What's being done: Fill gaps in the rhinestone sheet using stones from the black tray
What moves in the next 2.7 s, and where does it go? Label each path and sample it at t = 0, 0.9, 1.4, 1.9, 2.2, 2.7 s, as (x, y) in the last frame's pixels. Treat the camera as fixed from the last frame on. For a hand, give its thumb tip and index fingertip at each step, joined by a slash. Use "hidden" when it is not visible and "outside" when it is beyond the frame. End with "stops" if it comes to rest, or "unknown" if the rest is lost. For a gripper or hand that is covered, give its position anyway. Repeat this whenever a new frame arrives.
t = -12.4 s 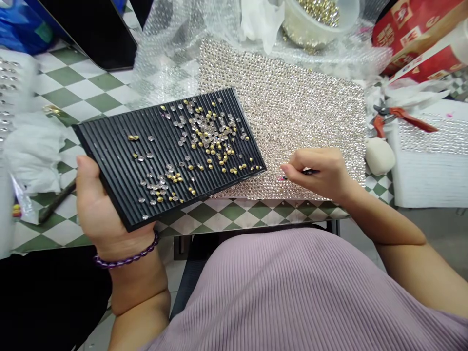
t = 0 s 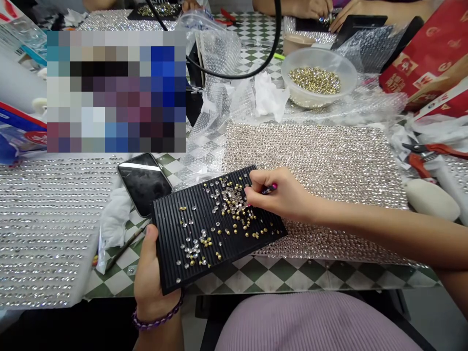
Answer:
black ridged rhinestone tray: (216, 226) (217, 226) (201, 225) stops
black picker pen with pink tips: (265, 191) (291, 185) (342, 228) (330, 232) stops
left hand: (153, 232)/(169, 212) (153, 234)/(169, 211) (147, 232)/(147, 212) unknown
right hand: (250, 194)/(268, 199) (265, 185)/(286, 195) (317, 220)/(343, 235) (313, 224)/(336, 239) (312, 224)/(334, 239) (308, 225)/(331, 240)

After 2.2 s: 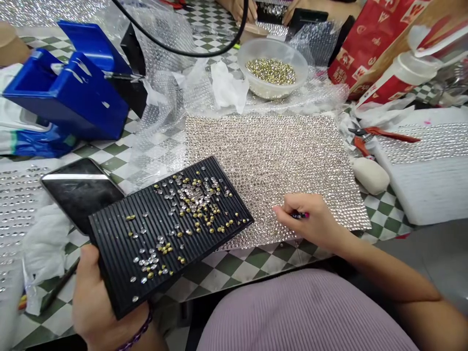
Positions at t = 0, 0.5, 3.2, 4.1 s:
black ridged rhinestone tray: (170, 231) (171, 230) (177, 225) (182, 229)
black picker pen with pink tips: (294, 214) (292, 215) (296, 183) (225, 185)
left hand: (89, 248)/(108, 227) (88, 246)/(108, 221) (96, 239)/(123, 216) (99, 241)/(123, 220)
right hand: (278, 209)/(297, 219) (274, 211)/(295, 221) (244, 189)/(241, 199) (201, 185)/(228, 190)

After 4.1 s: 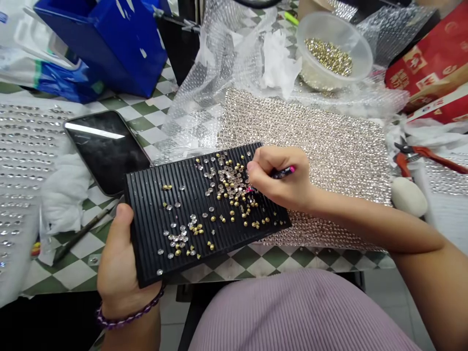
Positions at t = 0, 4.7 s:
black picker pen with pink tips: (275, 176) (297, 216)
right hand: (247, 170)/(278, 183) (272, 203)/(298, 221)

